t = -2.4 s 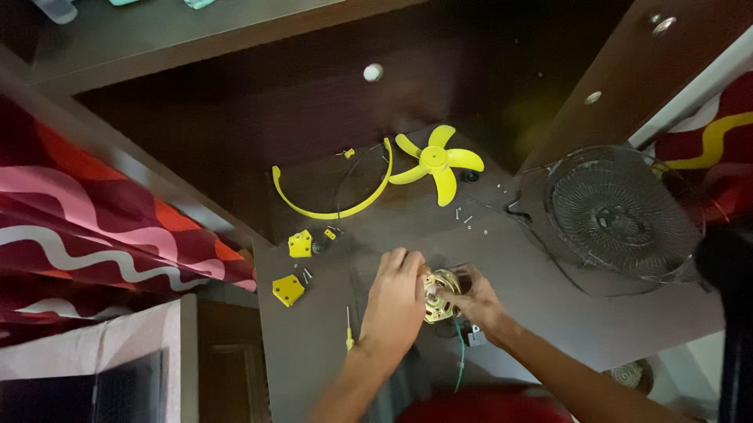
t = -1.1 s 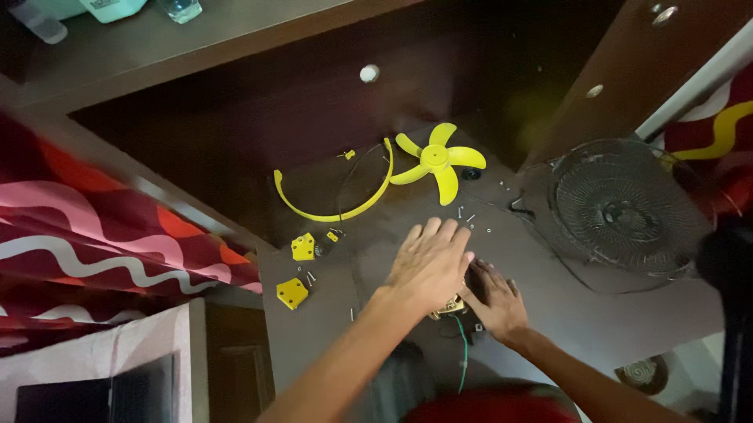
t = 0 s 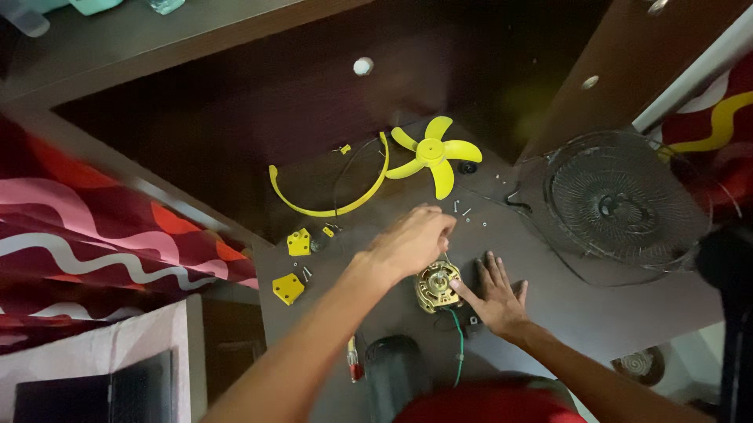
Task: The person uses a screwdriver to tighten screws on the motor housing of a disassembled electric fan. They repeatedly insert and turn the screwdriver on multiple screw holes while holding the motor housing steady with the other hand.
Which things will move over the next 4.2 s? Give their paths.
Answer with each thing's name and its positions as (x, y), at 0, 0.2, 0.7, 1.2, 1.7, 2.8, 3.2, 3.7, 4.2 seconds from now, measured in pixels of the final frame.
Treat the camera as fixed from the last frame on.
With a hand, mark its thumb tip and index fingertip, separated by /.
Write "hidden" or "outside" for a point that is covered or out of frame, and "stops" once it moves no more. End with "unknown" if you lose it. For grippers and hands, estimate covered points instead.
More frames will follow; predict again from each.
small red-handled screwdriver: (445, 248) (442, 249) (434, 250) (424, 264) (412, 267) (422, 270) (420, 272) (418, 275) hidden
left hand: (444, 245)/(442, 238) (444, 239)/(438, 241) (431, 257)/(431, 247) (422, 272)/(418, 269) (412, 269)/(407, 265) (425, 277)/(417, 269) (414, 291)/(424, 259) (421, 283)/(411, 265) (412, 286)/(409, 266)
right hand: (453, 287)/(484, 259) (451, 291)/(477, 266) (445, 291)/(462, 270) (444, 290)/(453, 273) (443, 286)/(445, 271) (434, 293)/(440, 273) (433, 297)/(444, 270) (432, 300)/(447, 264) (427, 295)/(446, 266)

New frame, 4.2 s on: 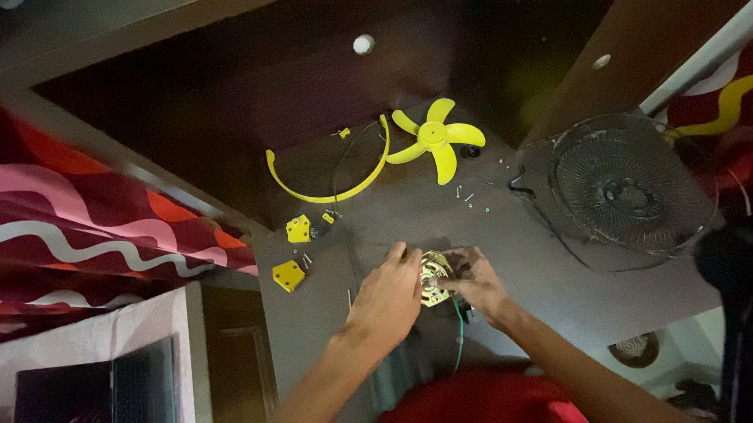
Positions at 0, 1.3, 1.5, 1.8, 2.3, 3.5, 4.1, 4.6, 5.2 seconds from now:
small red-handled screwdriver: hidden (405, 284) (407, 284) (406, 274) (394, 272) (415, 268) hidden hidden hidden
left hand: (416, 277)/(414, 257) (410, 286)/(406, 281) (410, 285)/(403, 276) (407, 275)/(396, 280) (401, 279)/(397, 269) (411, 270)/(408, 272) (419, 267)/(407, 261) (414, 268)/(410, 259) (411, 268)/(400, 265)

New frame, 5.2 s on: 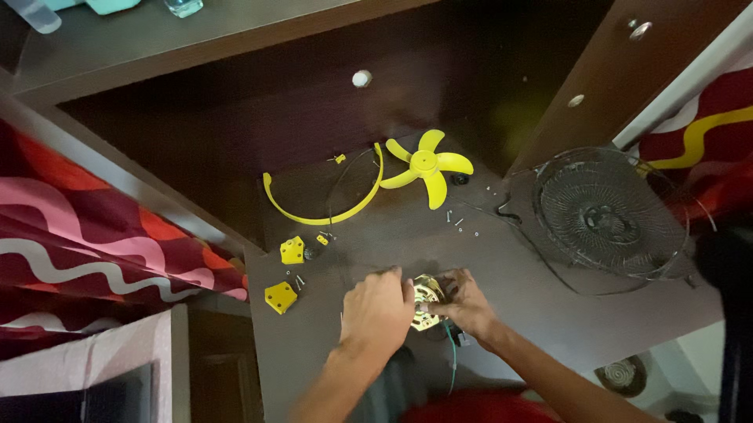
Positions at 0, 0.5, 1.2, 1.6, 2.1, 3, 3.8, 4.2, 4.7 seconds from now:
left hand: (408, 282)/(397, 280) (411, 297)/(413, 291) (407, 282)/(403, 284) (414, 286)/(402, 272) (411, 284)/(406, 279) (414, 284)/(406, 282) (414, 278)/(405, 276) (418, 291)/(413, 279) (419, 285)/(407, 292)

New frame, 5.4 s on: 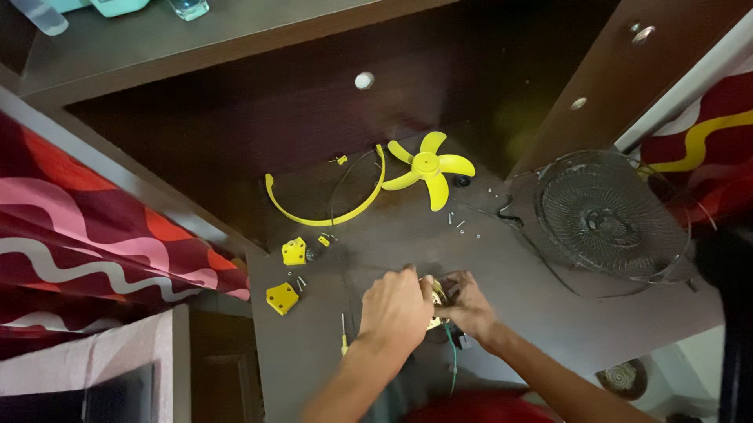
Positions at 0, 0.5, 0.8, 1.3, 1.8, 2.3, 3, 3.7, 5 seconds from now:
left hand: (425, 284)/(411, 292) (413, 294)/(410, 289) (426, 292)/(412, 272) (416, 299)/(410, 292) (416, 289)/(408, 293) (405, 292)/(412, 278) (414, 293)/(411, 282) (419, 285)/(403, 280) (408, 292)/(407, 289)

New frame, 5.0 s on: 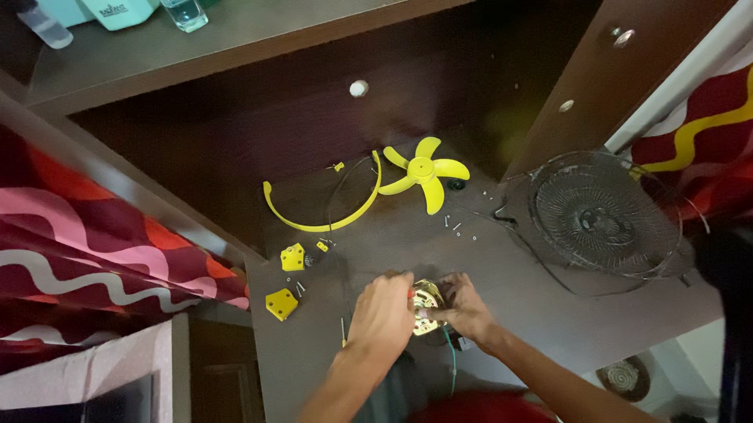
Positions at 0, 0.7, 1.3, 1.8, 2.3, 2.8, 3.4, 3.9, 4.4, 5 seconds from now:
small red-handled screwdriver: (412, 293) (415, 292) (419, 291) (413, 292) (407, 293) (407, 294) (410, 296) (403, 302) (401, 308) (401, 309)
left hand: (407, 295)/(405, 293) (418, 301)/(409, 291) (422, 300)/(413, 286) (422, 303)/(415, 281) (407, 291)/(401, 285) (411, 292)/(395, 285) (411, 301)/(402, 277) (403, 301)/(397, 300) (405, 303)/(395, 313) (410, 308)/(396, 314)

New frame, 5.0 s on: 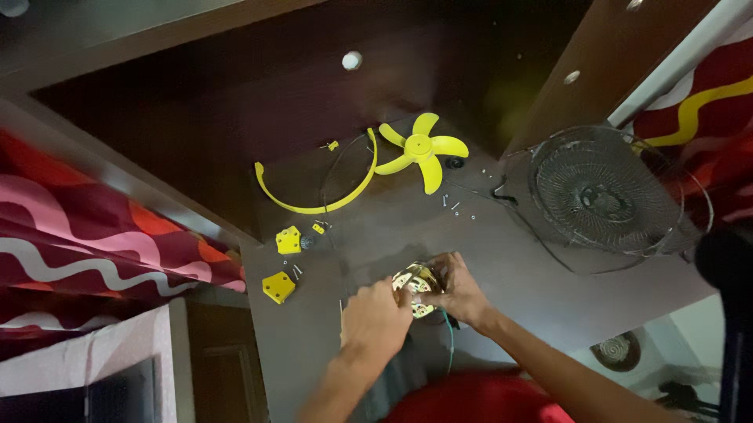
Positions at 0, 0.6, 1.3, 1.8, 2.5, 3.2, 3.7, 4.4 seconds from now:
left hand: (406, 292)/(392, 298) (396, 291)/(392, 283) (391, 301)/(388, 300) (398, 306)/(388, 306) (396, 301)/(390, 299) (407, 297)/(389, 298) (400, 304)/(392, 297) (398, 299)/(388, 300)

